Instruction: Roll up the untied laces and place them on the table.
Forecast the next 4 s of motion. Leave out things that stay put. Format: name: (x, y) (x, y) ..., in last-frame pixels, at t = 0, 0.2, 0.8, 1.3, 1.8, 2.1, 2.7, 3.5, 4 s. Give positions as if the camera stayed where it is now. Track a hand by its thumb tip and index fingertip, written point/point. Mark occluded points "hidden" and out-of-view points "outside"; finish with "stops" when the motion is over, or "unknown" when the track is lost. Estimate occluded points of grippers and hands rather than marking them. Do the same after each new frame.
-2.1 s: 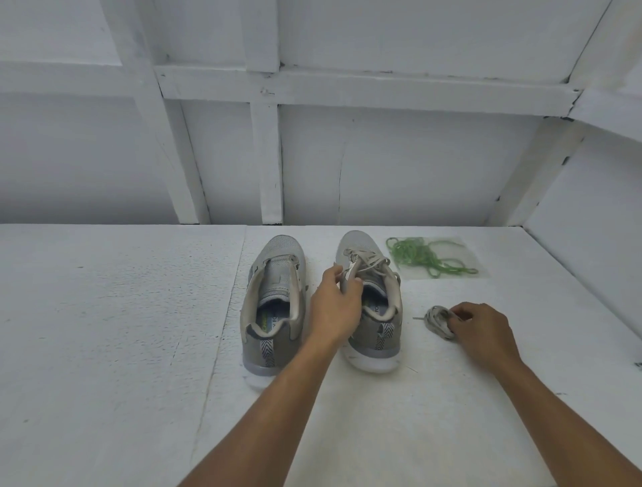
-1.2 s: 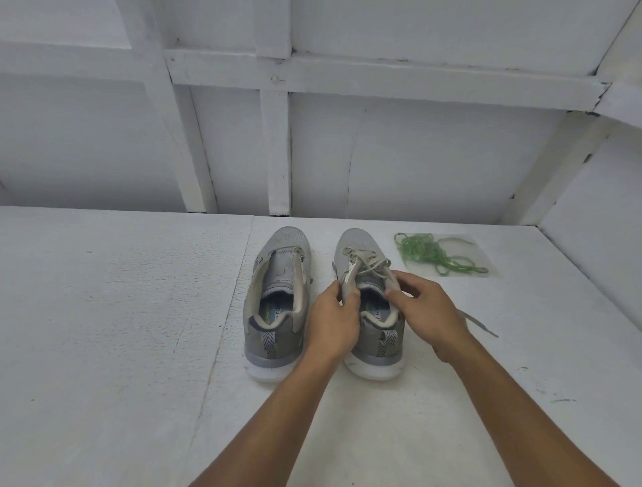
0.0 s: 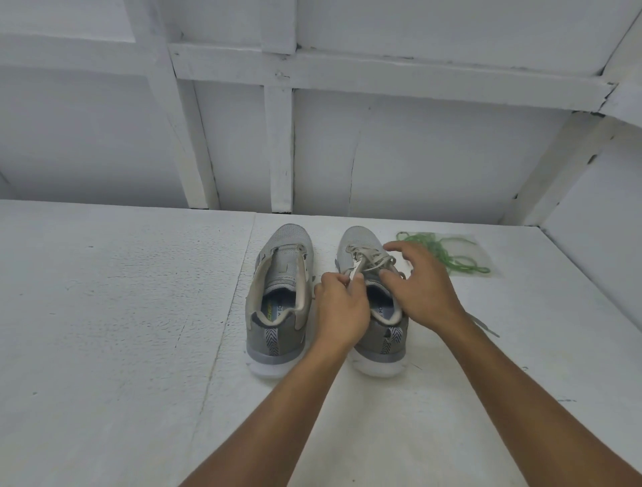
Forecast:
loose grey shoelace: (369, 260) (363, 260) (377, 257) (374, 256) (365, 263) (380, 254) (393, 266) (366, 257) (364, 257)
left hand: (358, 269)/(353, 278) (357, 266)/(352, 278) (347, 265)/(353, 288) (347, 265)/(354, 284) (348, 266)/(353, 284) (347, 268)/(352, 286) (371, 268)/(374, 245) (334, 219)/(328, 219) (322, 222)/(329, 218)
right hand: (382, 271)/(382, 247) (368, 273)/(365, 270) (395, 238)/(394, 232) (387, 241)/(386, 242) (366, 263)/(366, 262) (409, 230)/(407, 234) (422, 249)/(420, 252) (407, 270)/(407, 295) (406, 271)/(405, 295)

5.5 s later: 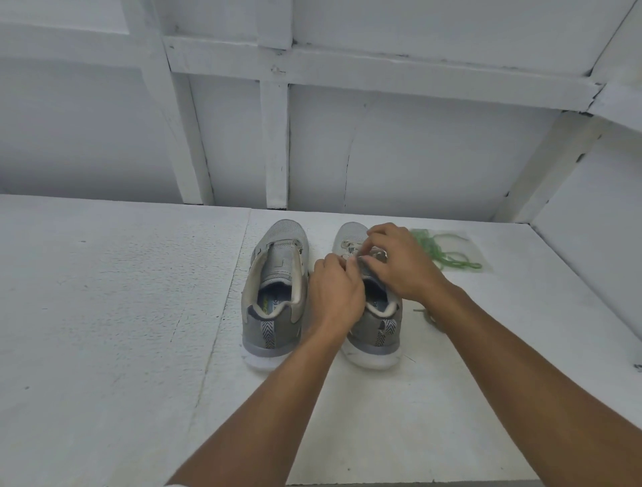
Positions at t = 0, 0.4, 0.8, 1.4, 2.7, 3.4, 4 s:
loose grey shoelace: (358, 252) (357, 251) (361, 248) (364, 247) (384, 260) stops
left hand: (350, 252)/(347, 265) (336, 258)/(345, 271) (335, 259)/(344, 273) (336, 258)/(344, 273) (345, 254)/(346, 263) (386, 253)/(382, 252) (387, 256)/(382, 248)
right hand: (363, 257)/(362, 255) (359, 251)/(363, 252) (363, 245)/(360, 231) (357, 248)/(353, 239) (404, 245)/(404, 240) (397, 257)/(398, 286) (400, 260)/(403, 289)

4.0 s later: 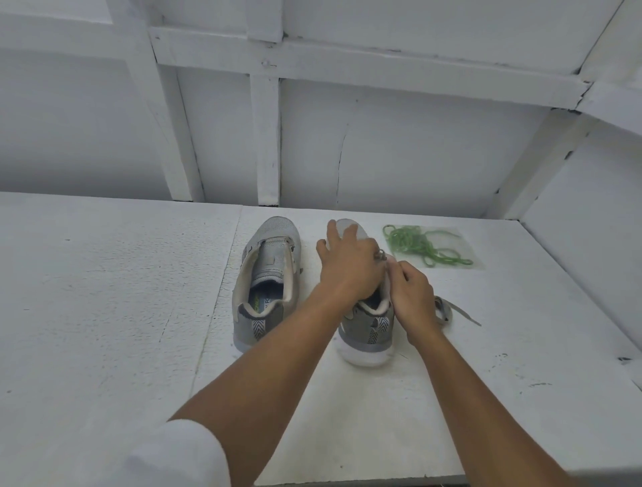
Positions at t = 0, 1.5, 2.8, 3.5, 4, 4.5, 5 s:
loose grey shoelace: (380, 255) (345, 246) (369, 249) (363, 243) (363, 242) (349, 246) (370, 238)
left hand: (379, 253)/(374, 245) (309, 196)/(307, 202) (332, 247)/(333, 261) (324, 251)/(333, 266) stops
right hand: (392, 256)/(395, 286) (392, 257)/(398, 287) (355, 248)/(353, 244) (380, 229)/(380, 226) (396, 211)/(399, 215) (353, 241)/(356, 246) (411, 205)/(407, 211)

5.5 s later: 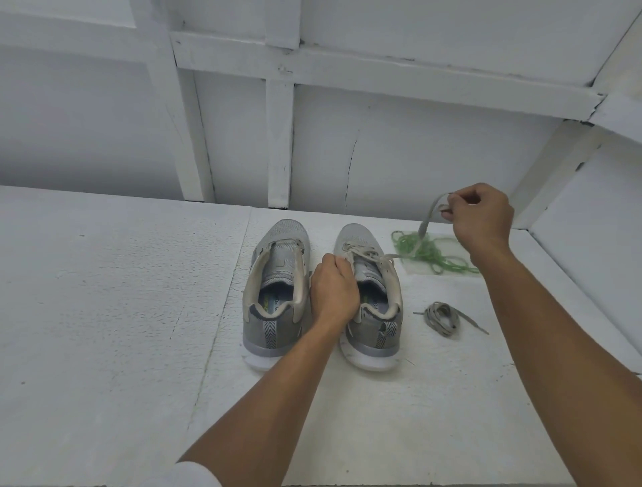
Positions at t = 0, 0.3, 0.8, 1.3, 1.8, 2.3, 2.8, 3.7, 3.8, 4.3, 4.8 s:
loose grey shoelace: (413, 242) (394, 260) (366, 252) (374, 254) (382, 258) (387, 262) (373, 255) (351, 246) (353, 247) (360, 252) (371, 253)
left hand: (335, 255)/(343, 271) (337, 253)/(344, 269) (340, 250)/(344, 266) (357, 248)/(352, 244) (367, 242)/(362, 241) (383, 253)/(385, 254) (369, 229)/(369, 213) (323, 206)/(328, 202) (322, 220)/(325, 216) (336, 252)/(333, 244) (360, 248)/(343, 250)
right hand: (455, 197)/(451, 199) (422, 243)/(416, 240) (379, 257)/(390, 274) (389, 254)/(399, 282) (403, 255)/(401, 286) (404, 257)/(400, 286) (404, 257)/(400, 287) (403, 257)/(397, 286) (404, 257)/(398, 286) (403, 257)/(398, 287) (386, 255)/(391, 253)

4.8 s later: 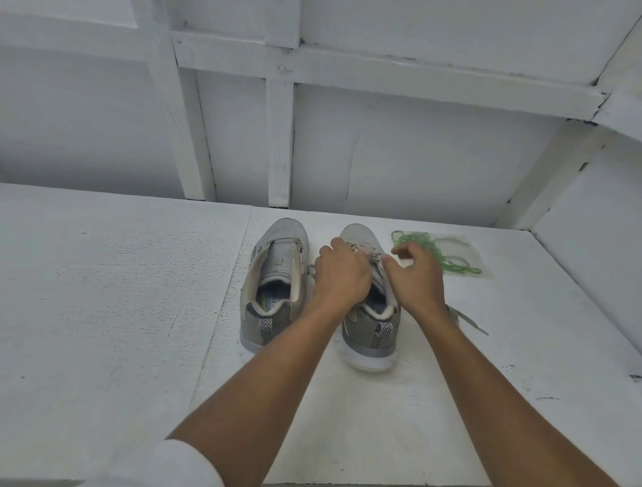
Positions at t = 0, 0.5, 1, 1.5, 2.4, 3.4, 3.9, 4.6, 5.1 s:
loose grey shoelace: (369, 252) (352, 253) (361, 252) (365, 251) (360, 249) (367, 253) (364, 251) (377, 255) (370, 251)
left hand: (358, 248)/(342, 249) (338, 249)/(340, 257) (335, 250)/(338, 259) (335, 249)/(339, 259) (335, 249)/(339, 259) (333, 249)/(338, 259) (341, 249)/(343, 255) (359, 243)/(353, 231) (375, 249)/(370, 239)
right hand: (384, 255)/(389, 253) (354, 253)/(354, 255) (355, 256)/(354, 249) (374, 239)/(376, 224) (364, 245)/(368, 247) (380, 240)/(393, 262) (387, 255)/(398, 278) (397, 258)/(401, 277) (401, 259)/(397, 282)

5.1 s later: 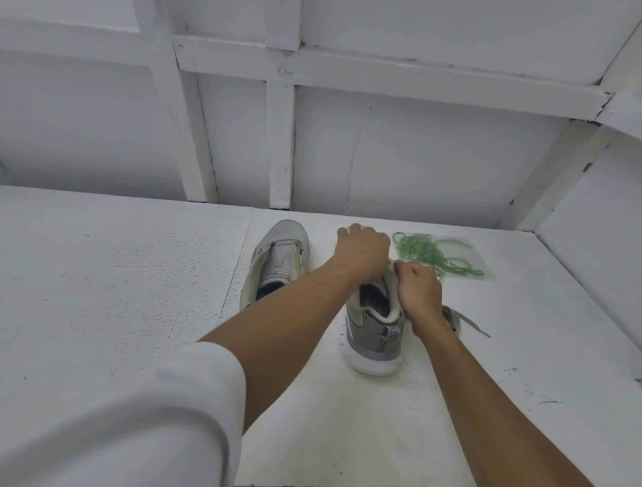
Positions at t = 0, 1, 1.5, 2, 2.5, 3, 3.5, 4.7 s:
loose grey shoelace: (370, 253) (357, 245) (378, 251) (331, 248) (361, 255) (368, 254) (353, 250) (352, 251)
left hand: (375, 251)/(371, 240) (351, 203)/(340, 181) (365, 230)/(363, 226) (322, 192)/(320, 190) (338, 260)/(335, 261) (352, 250)/(350, 250) (339, 250)/(347, 254) (335, 253)/(345, 252)
right hand: (401, 261)/(397, 284) (400, 259)/(404, 284) (401, 260)/(405, 284) (401, 261)/(400, 282) (399, 260)/(402, 283) (379, 255)/(384, 252) (354, 251)/(356, 253) (355, 251)/(356, 250)

